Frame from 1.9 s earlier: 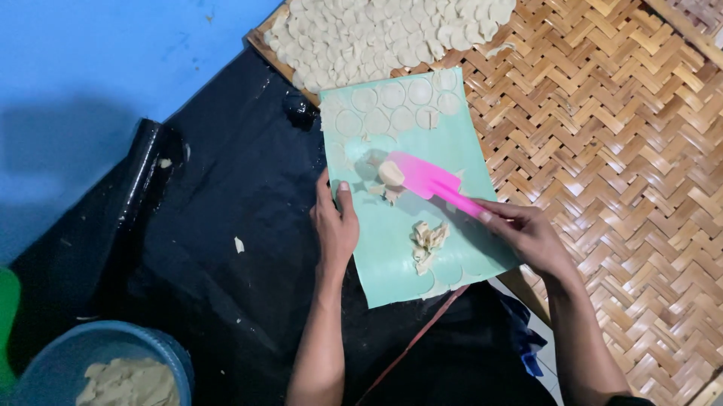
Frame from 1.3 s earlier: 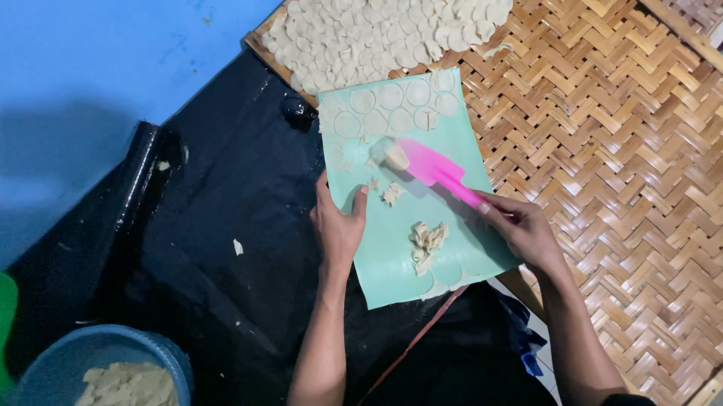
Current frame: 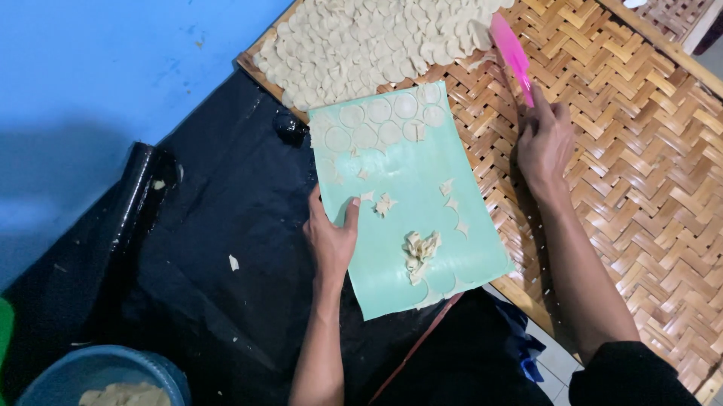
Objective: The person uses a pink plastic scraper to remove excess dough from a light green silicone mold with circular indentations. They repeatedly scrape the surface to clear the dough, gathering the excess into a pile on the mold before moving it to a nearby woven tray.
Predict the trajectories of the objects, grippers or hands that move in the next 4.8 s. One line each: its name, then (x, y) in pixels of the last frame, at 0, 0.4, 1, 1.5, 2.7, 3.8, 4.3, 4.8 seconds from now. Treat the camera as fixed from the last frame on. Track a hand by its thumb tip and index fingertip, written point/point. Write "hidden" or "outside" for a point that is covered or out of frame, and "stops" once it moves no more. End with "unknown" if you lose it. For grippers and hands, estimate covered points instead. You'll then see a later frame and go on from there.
pink plastic scraper: (513, 54) (456, 124) (483, 136) (472, 137) (520, 74) (543, 67) (478, 141) (479, 151)
light green silicone mold sheet: (403, 203) (404, 200) (403, 202) (400, 201) (403, 197) (404, 202) (414, 191) (412, 194)
round dough piece: (433, 115) (433, 115) (433, 115) (450, 116) (510, 37) (503, 31) stops
left hand: (355, 202)/(325, 183) (355, 201)/(325, 182) (355, 203)/(324, 183) (356, 200)/(327, 181) (362, 197)/(337, 189) (364, 192)/(350, 181) (368, 185)/(352, 177) (369, 187)/(351, 181)
right hand: (531, 121)/(534, 88) (489, 174)/(492, 151) (504, 185)/(509, 166) (497, 181)/(499, 161) (537, 126)/(537, 112) (537, 135)/(552, 110) (505, 194)/(507, 173) (504, 202)/(505, 184)

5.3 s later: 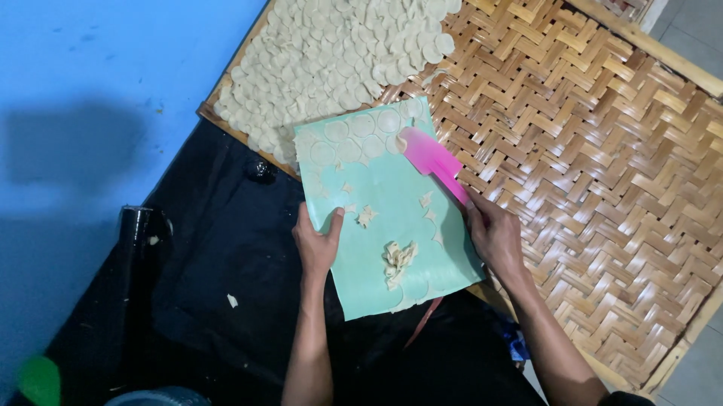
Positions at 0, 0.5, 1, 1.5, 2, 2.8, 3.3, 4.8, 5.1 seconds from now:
pink plastic scraper: (434, 160) (430, 177) (478, 61) (477, 51) (498, 46) (497, 51) (440, 138) (418, 143) (423, 139)
round dough piece: (396, 143) (389, 162) (446, 36) (453, 33) stops
right hand: (471, 207)/(469, 186) (472, 218)/(468, 202) (497, 111)/(501, 97) (501, 109)/(504, 81) (513, 104)/(518, 84) (512, 105)/(518, 88) (472, 190)/(475, 169) (454, 190)/(445, 180) (460, 189)/(447, 179)

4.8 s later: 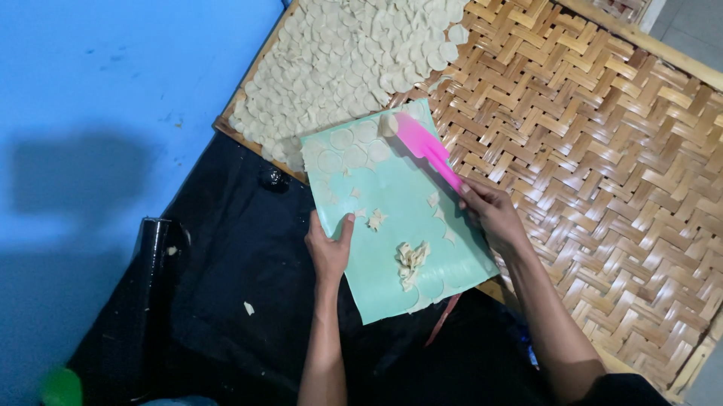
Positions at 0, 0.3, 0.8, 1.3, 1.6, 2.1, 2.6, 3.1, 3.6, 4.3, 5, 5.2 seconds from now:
pink plastic scraper: (425, 144) (429, 139) (485, 50) (476, 43) (472, 56) (426, 162) (418, 158) (413, 161) (417, 163) (488, 43) (492, 38) (430, 117)
round dough piece: (389, 124) (394, 117) (458, 24) (447, 28) hidden hidden hidden hidden hidden hidden hidden hidden
round dough piece: (378, 150) (378, 150) (378, 150) (378, 150) (378, 150) (378, 150) (378, 150) (379, 149) (378, 149) (458, 20) (456, 37) (456, 37)
right hand: (463, 189)/(454, 179) (470, 187)/(456, 178) (505, 105)/(508, 89) (503, 93)/(503, 70) (496, 116)/(498, 91) (466, 205)/(465, 187) (458, 196)/(457, 178) (450, 197)/(448, 181) (460, 203)/(454, 190) (508, 92)/(511, 78) (511, 100)/(515, 78) (472, 162)/(472, 145)

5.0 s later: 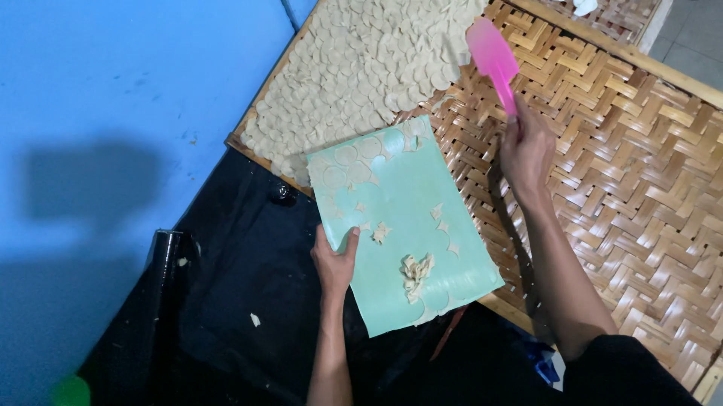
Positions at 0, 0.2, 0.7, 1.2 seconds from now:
pink plastic scraper: (495, 59) (435, 133) (402, 186) (420, 170)
right hand: (514, 118)/(518, 97) (476, 177)/(476, 161) (446, 224)/(442, 204) (460, 216)/(458, 197)

